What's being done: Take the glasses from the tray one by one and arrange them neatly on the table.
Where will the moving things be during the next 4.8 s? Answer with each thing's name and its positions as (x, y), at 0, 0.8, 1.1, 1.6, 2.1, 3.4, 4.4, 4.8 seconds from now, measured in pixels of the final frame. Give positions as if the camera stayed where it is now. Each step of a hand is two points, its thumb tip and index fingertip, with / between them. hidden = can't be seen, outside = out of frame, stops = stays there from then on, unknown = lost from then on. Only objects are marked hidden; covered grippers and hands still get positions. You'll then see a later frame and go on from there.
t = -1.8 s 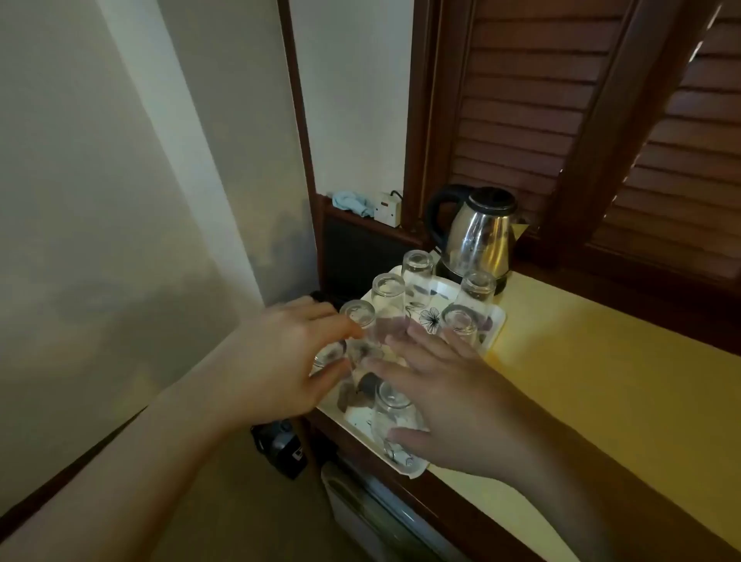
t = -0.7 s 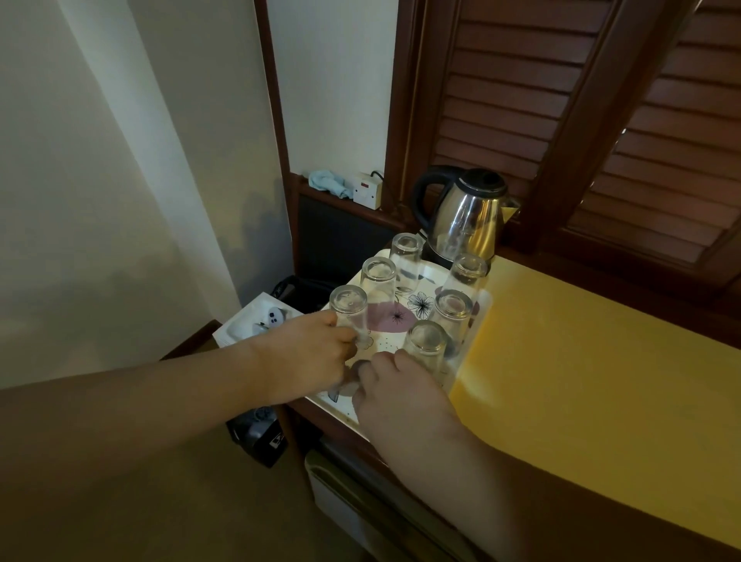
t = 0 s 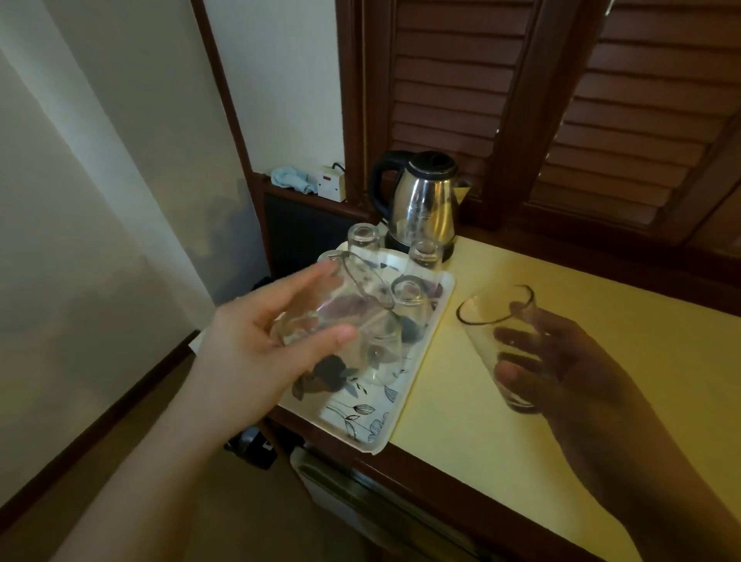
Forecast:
clear drinking glass: (332, 304) (692, 368) outside outside outside outside stops
clear drinking glass: (509, 346) outside outside outside outside outside stops
left hand: (345, 340)/(335, 262) (735, 397)/(688, 322) outside outside outside (734, 348)/(678, 281) (302, 353)/(334, 305) (288, 329)/(321, 317)
right hand: (506, 385)/(511, 305) outside outside outside outside outside (387, 377)/(355, 309) (356, 359)/(349, 334)

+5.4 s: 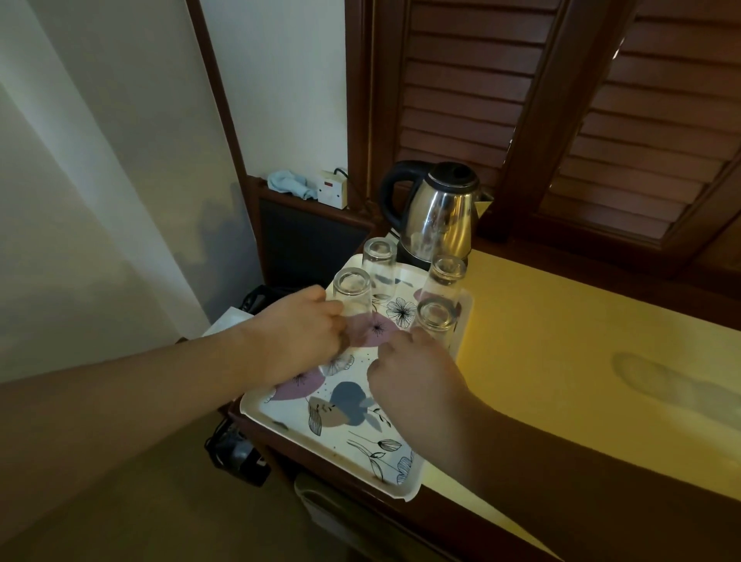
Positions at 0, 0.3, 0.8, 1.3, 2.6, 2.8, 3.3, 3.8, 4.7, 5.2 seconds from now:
clear drinking glass: (323, 344) (324, 339) (495, 289) (682, 326) (650, 342) (647, 342) (643, 346) stops
clear drinking glass: (405, 374) (427, 362) (637, 324) outside (728, 371) (727, 372) (721, 373) stops
left hand: (308, 345)/(332, 338) (322, 363)/(341, 309) (510, 321)/(477, 260) (716, 350)/(647, 274) (681, 367)/(644, 313) (677, 370)/(642, 315) (682, 379)/(628, 313) (663, 369)/(610, 298) (361, 338)/(401, 284) (353, 312)/(378, 301)
right hand: (400, 379)/(396, 375) (429, 384)/(407, 327) (597, 346)/(673, 285) outside (697, 374)/outside (695, 377)/outside (690, 391)/outside (680, 398)/outside (435, 343)/(408, 301) (418, 337)/(415, 315)

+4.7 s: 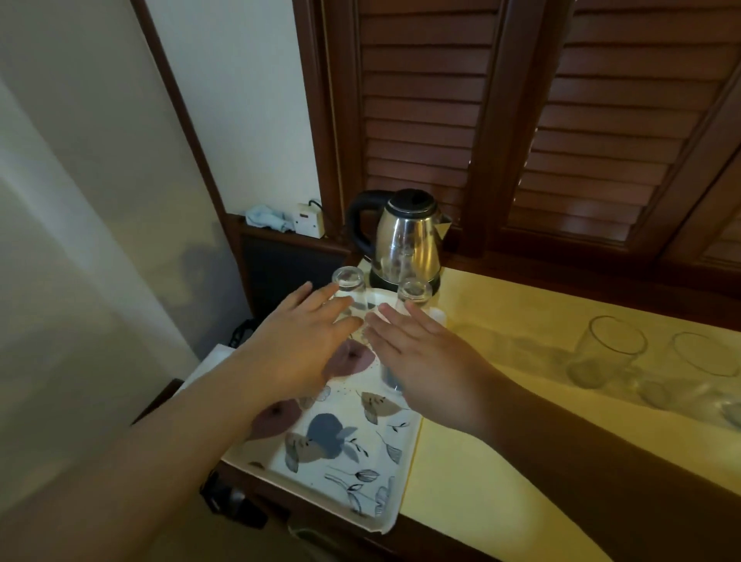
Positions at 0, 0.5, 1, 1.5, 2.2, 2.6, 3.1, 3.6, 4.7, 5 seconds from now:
clear drinking glass: (328, 334) (329, 336) (321, 333) (407, 344) (716, 430) outside outside outside outside outside
clear drinking glass: (398, 355) (395, 354) (409, 347) (533, 368) outside outside outside outside hidden hidden
left hand: (331, 369)/(366, 312) (325, 343)/(350, 329) (313, 345)/(347, 314) (421, 378)/(399, 329) outside/(725, 415) outside outside outside (633, 326)/(581, 255) (444, 311)/(408, 254)
right hand: (403, 368)/(374, 328) (388, 363)/(385, 340) (413, 369)/(401, 337) (505, 383)/(555, 349) outside outside outside outside (668, 336)/(654, 245) (480, 316)/(459, 243)

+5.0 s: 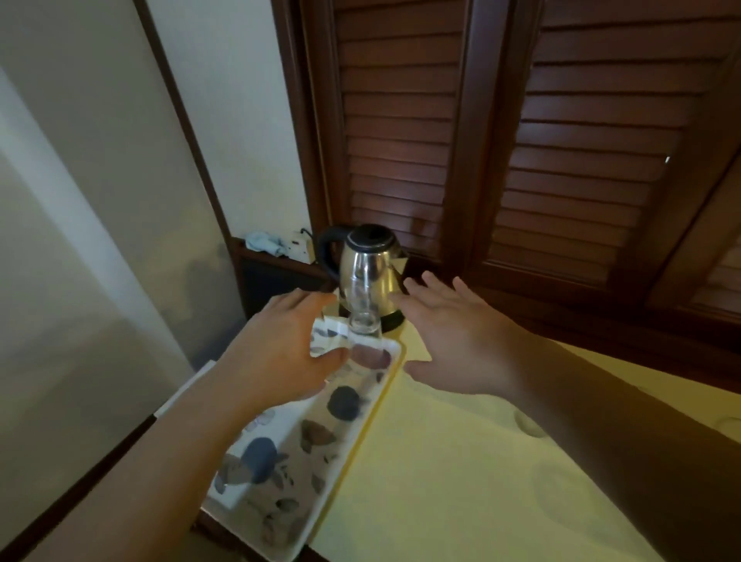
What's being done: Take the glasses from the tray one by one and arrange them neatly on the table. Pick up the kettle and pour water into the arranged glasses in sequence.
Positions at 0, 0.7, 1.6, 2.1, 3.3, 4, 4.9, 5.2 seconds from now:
clear drinking glass: (313, 322) (318, 320) (326, 322) (425, 402) (561, 465) (563, 470) hidden hidden
clear drinking glass: (366, 337) (363, 331) (421, 374) (555, 461) (612, 493) (617, 498) hidden hidden
left hand: (358, 348)/(339, 290) (305, 338)/(329, 324) (337, 338)/(329, 307) (444, 422)/(425, 378) (592, 495)/(551, 433) (598, 508)/(541, 423) (371, 230)/(349, 219) (337, 207)/(332, 206)
right hand: (399, 355)/(388, 282) (360, 348)/(358, 333) (393, 393)/(414, 343) (510, 472)/(573, 435) (599, 512)/(661, 479) (628, 517)/(688, 470) (399, 294)/(439, 259) (352, 286)/(404, 274)

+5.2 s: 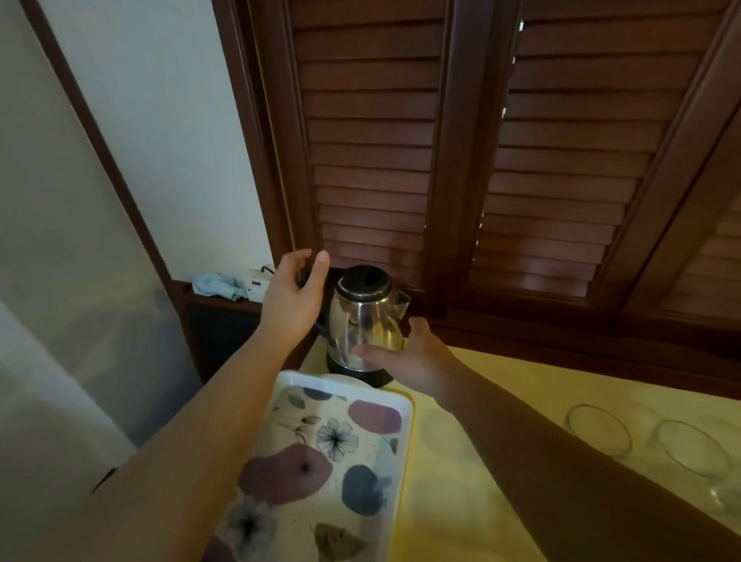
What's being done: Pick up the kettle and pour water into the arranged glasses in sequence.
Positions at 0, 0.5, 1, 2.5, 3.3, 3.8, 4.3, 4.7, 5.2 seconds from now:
steel electric kettle with black handle: (364, 321) (363, 318) (367, 298) (497, 418) stops
left hand: (326, 253)/(314, 250) (325, 248)/(330, 281) (328, 233)/(324, 263) (493, 309)/(469, 345) (524, 308)/(481, 353) (530, 306)/(484, 350) (529, 304)/(485, 348) (535, 305)/(483, 353) (537, 304)/(485, 353)
right hand: (356, 347)/(404, 319) (324, 350)/(389, 306) (337, 316)/(392, 282) (492, 450)/(545, 394) (506, 456)/(549, 398) (504, 452)/(544, 397) (502, 454)/(538, 397) (505, 448)/(541, 397) (504, 455)/(538, 400)

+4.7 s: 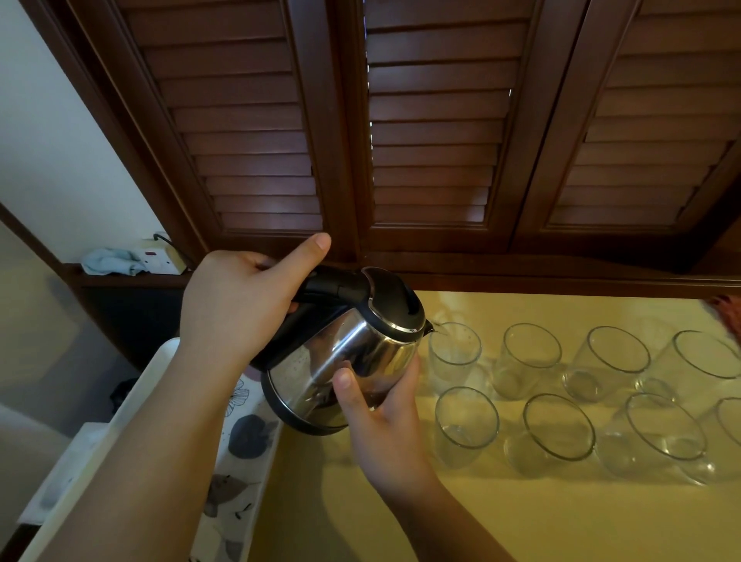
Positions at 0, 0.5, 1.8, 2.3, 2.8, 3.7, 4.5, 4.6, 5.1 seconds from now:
steel electric kettle with black handle: (342, 349) (341, 350) (328, 416) (335, 480) (339, 481) (330, 484) (339, 478) (338, 477) (347, 460)
left hand: (318, 231)/(303, 288) (320, 229)/(303, 288) (261, 291)/(252, 330) (298, 334)/(267, 392) (306, 333)/(284, 393) (296, 338)/(269, 400) (313, 335)/(269, 414) (311, 332)/(267, 414) (265, 309)/(249, 377)
right hand: (334, 376)/(386, 322) (335, 382)/(386, 325) (297, 468)/(368, 370) (326, 521)/(369, 429) (326, 517)/(378, 424) (317, 521)/(368, 421) (324, 510)/(373, 415) (324, 510)/(373, 416) (323, 501)/(390, 393)

